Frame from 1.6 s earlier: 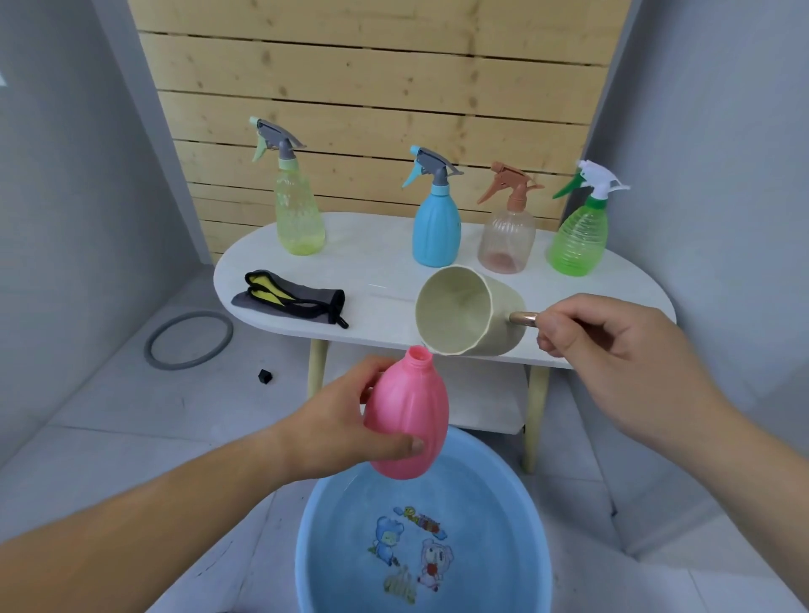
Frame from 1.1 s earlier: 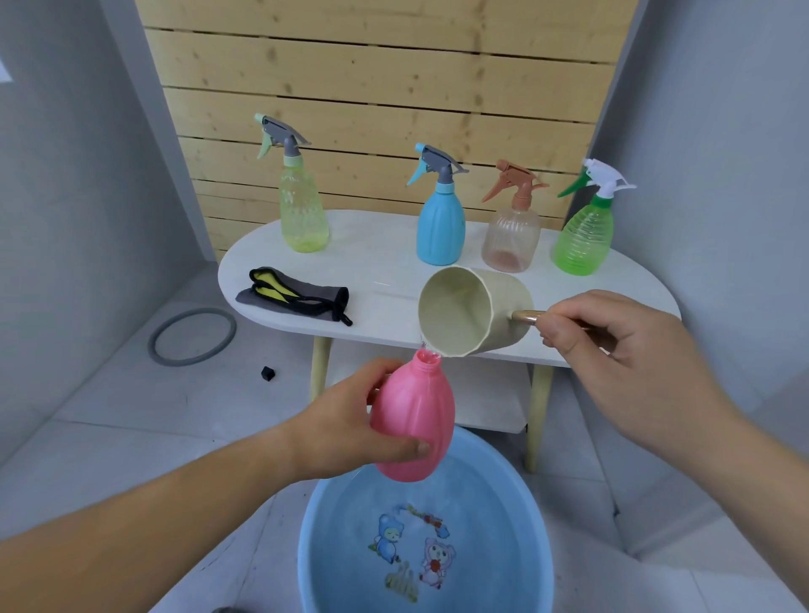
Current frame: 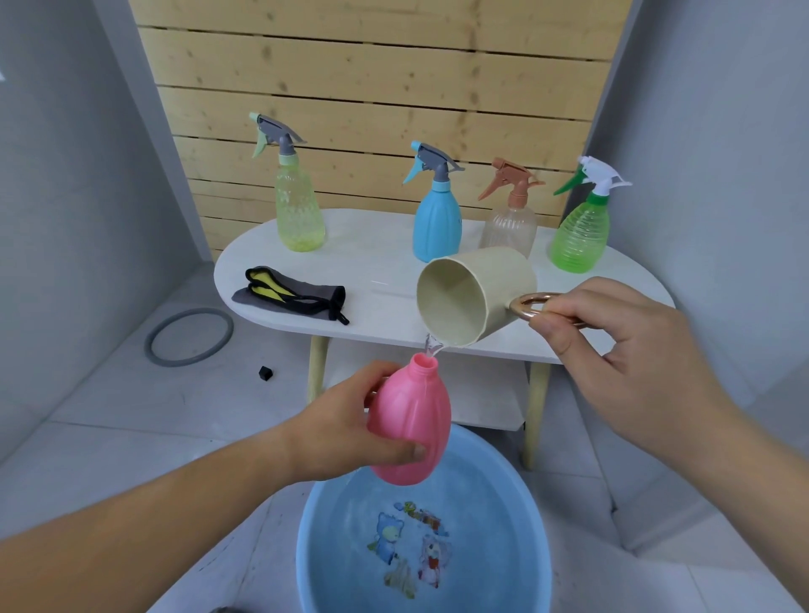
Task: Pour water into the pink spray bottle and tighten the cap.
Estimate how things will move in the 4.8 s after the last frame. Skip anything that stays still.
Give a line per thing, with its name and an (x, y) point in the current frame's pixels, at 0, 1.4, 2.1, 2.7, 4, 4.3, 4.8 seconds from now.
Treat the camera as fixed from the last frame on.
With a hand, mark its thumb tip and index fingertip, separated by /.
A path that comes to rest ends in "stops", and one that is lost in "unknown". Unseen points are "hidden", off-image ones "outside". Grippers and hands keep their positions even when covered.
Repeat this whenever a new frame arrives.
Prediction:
pink spray bottle: (410, 421) (407, 419) (400, 417) (403, 426) (358, 367) (390, 397) (407, 415)
beige mug with ring handle: (475, 296) (451, 293) (459, 474) (458, 511) (455, 376) (457, 326) (465, 307)
left hand: (421, 451)/(415, 372) (418, 449)/(414, 370) (409, 449)/(401, 374) (413, 456)/(406, 385) (374, 396)/(355, 322) (401, 429)/(391, 352) (421, 446)/(411, 367)
right hand: (545, 314)/(530, 323) (518, 343)/(521, 345) (481, 462)/(484, 484) (474, 502)/(476, 519) (525, 367)/(531, 403) (538, 326)/(538, 364) (538, 309)/(538, 336)

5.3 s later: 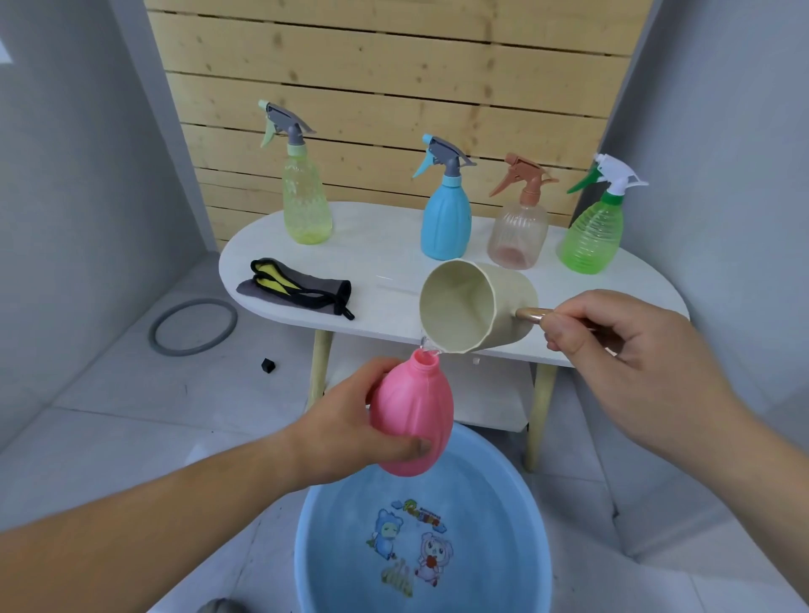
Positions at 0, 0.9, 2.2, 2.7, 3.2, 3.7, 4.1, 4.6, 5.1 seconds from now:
pink spray bottle: (412, 415) (413, 420) (412, 421) (401, 418) (416, 447) (416, 439) (407, 429) (382, 390) (403, 408)
beige mug with ring handle: (477, 306) (480, 303) (461, 295) (465, 378) (465, 502) (468, 522) (449, 490) (469, 395) (475, 311)
left hand: (427, 450)/(417, 368) (426, 452)/(417, 373) (427, 453)/(417, 372) (414, 451)/(404, 374) (426, 483)/(419, 400) (426, 472)/(420, 397) (418, 462)/(409, 386) (400, 421)/(382, 347) (419, 440)/(403, 365)
right hand: (547, 321)/(550, 346) (552, 323)/(537, 338) (528, 347)/(530, 352) (518, 367)/(517, 403) (483, 488)/(483, 508) (480, 505)/(486, 528) (469, 480)/(473, 507) (520, 388)/(520, 420) (549, 321)/(546, 351)

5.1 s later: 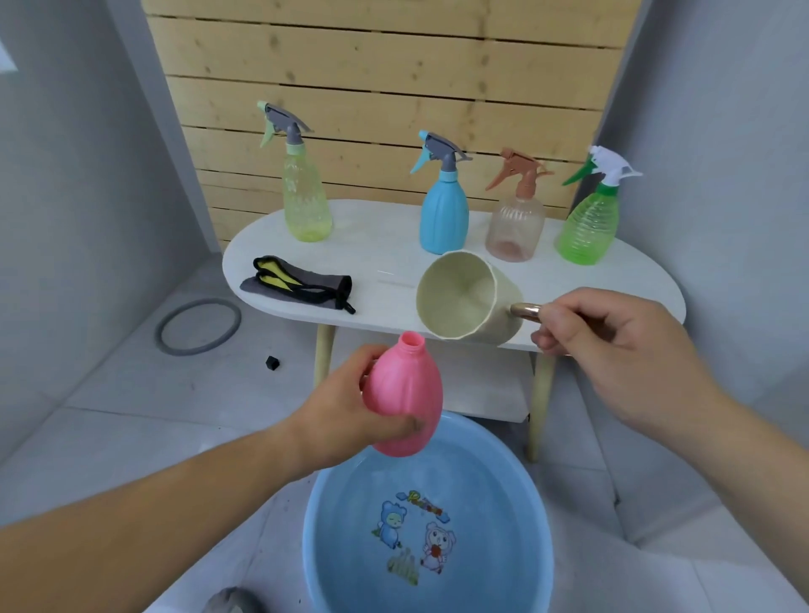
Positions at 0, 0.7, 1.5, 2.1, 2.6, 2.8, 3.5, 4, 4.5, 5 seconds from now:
pink spray bottle: (403, 396) (408, 400) (409, 405) (408, 408) (396, 406) (404, 413) (417, 430) (407, 421) (383, 385) (395, 402)
beige mug with ring handle: (469, 298) (460, 293) (465, 283) (447, 282) (463, 382) (464, 452) (467, 511) (456, 504) (463, 420) (467, 335)
left hand: (419, 425)/(403, 354) (423, 428)/(408, 358) (423, 434)/(411, 363) (423, 437)/(410, 364) (410, 437)/(398, 366) (416, 445)/(404, 374) (428, 460)/(417, 388) (419, 452)/(408, 380) (401, 413)/(379, 340) (408, 432)/(394, 358)
right hand: (540, 305)/(538, 335) (517, 310)/(514, 328) (525, 318)/(520, 323) (509, 334)/(516, 339) (512, 366)/(513, 398) (486, 433)/(488, 456) (480, 498)/(481, 519) (475, 492)/(482, 514) (510, 413)/(516, 440) (547, 332)/(542, 363)

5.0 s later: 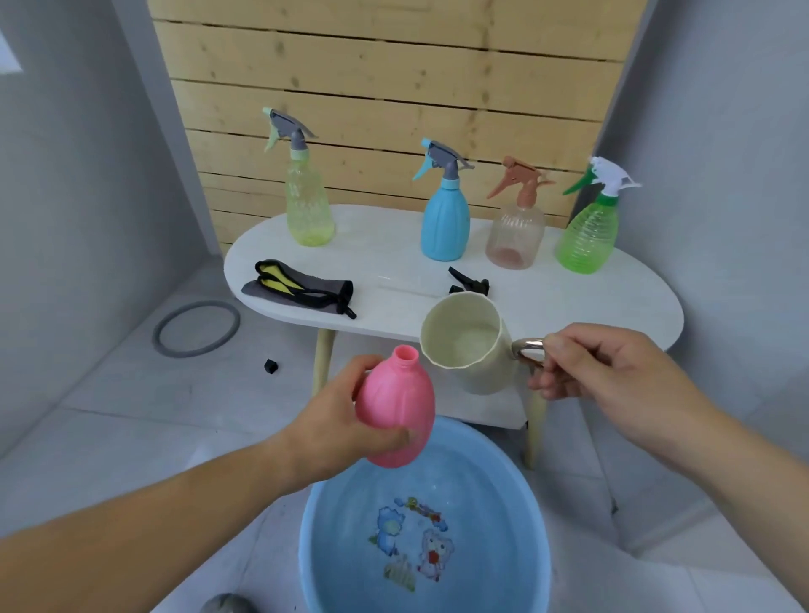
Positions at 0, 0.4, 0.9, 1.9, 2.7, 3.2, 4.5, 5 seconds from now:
pink spray bottle: (396, 408) (406, 416) (408, 419) (409, 424) (409, 426) (401, 418) (398, 402) (407, 402)
beige mug with ring handle: (469, 343) (472, 326) (468, 325) (472, 325) (469, 327) (468, 381) (503, 430) (598, 295)
left hand: (409, 438)/(396, 364) (423, 446)/(409, 370) (423, 450)/(409, 374) (425, 457)/(412, 378) (423, 457)/(412, 381) (414, 448)/(403, 376) (413, 432)/(397, 356) (418, 436)/(406, 359)
right hand: (549, 340)/(543, 372) (544, 329)/(535, 357) (544, 332)/(531, 351) (532, 336)/(529, 356) (532, 341)/(525, 357) (530, 360)/(527, 392) (539, 412)/(544, 434) (641, 303)/(632, 325)

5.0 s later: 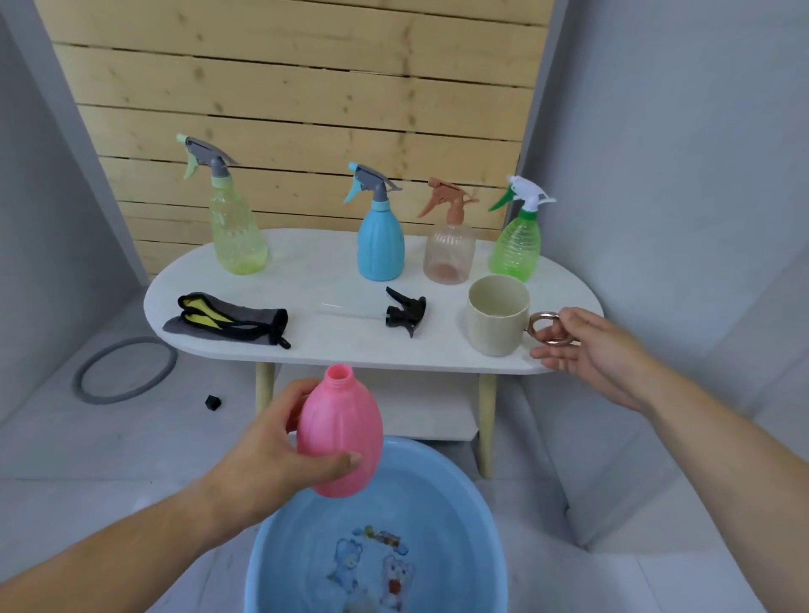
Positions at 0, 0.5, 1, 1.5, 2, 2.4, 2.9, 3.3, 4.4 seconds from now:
pink spray bottle: (340, 432) (362, 426) (360, 426) (352, 419) (343, 413) (349, 410) (357, 420) stops
beige mug with ring handle: (498, 315) (526, 313) (509, 308) stops
black spray trigger head: (406, 311) (406, 311) (406, 311) (404, 306) (417, 286) (454, 205) (389, 231) (333, 307) (361, 309)
left hand: (353, 466)/(338, 387) (376, 460)/(362, 384) (376, 458)/(360, 382) (371, 452)/(352, 372) (358, 442)/(339, 368) (368, 437)/(346, 364) (378, 450)/(358, 373) (375, 440)/(356, 363) (378, 441)/(356, 368)
right hand: (560, 311)/(553, 332) (577, 299)/(567, 306) (585, 277)/(605, 272) (394, 311)/(399, 295) (400, 299)/(403, 287) (464, 228)/(446, 202) (404, 259)/(377, 232) (363, 343)/(327, 253) (334, 363)/(345, 290)

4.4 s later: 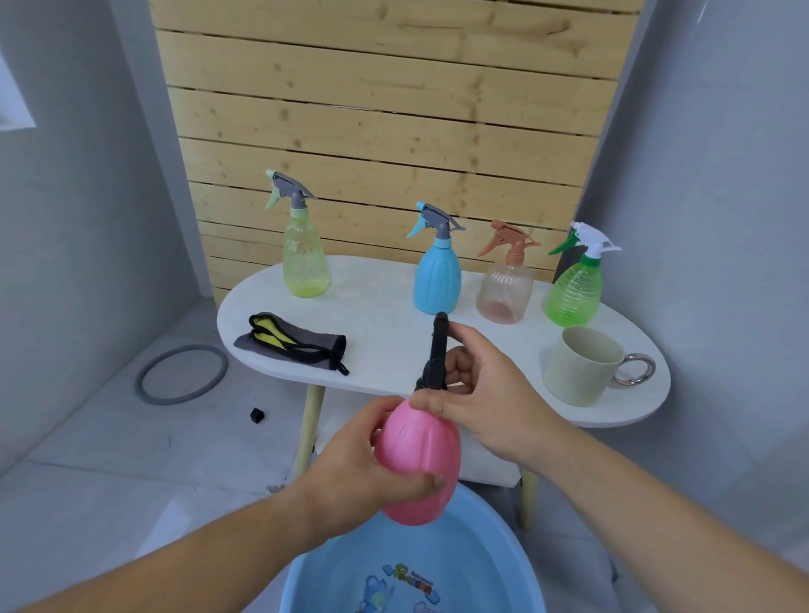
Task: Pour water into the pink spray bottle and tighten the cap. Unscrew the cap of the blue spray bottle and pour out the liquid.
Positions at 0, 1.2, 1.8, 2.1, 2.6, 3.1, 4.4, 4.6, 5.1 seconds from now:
pink spray bottle: (417, 459) (408, 444) (431, 468) (428, 463) (424, 454) (396, 309) (370, 266) stops
black spray trigger head: (436, 351) (434, 358) (447, 381) (435, 364) (431, 354) (396, 228) (364, 212) stops
left hand: (441, 486)/(419, 406) (434, 463)/(410, 394) (443, 490)/(442, 421) (437, 482)/(434, 418) (438, 474)/(427, 413) (404, 350)/(373, 294) (371, 284)/(369, 255) (373, 285)/(361, 261) (403, 290)/(389, 278)
right hand: (405, 402)/(419, 330) (457, 358)/(420, 378) (446, 387)/(425, 341) (438, 382)/(430, 338) (430, 369)/(435, 345) (396, 246)/(414, 231) (374, 256)/(383, 238) (386, 255)/(397, 246) (429, 233)/(458, 233)

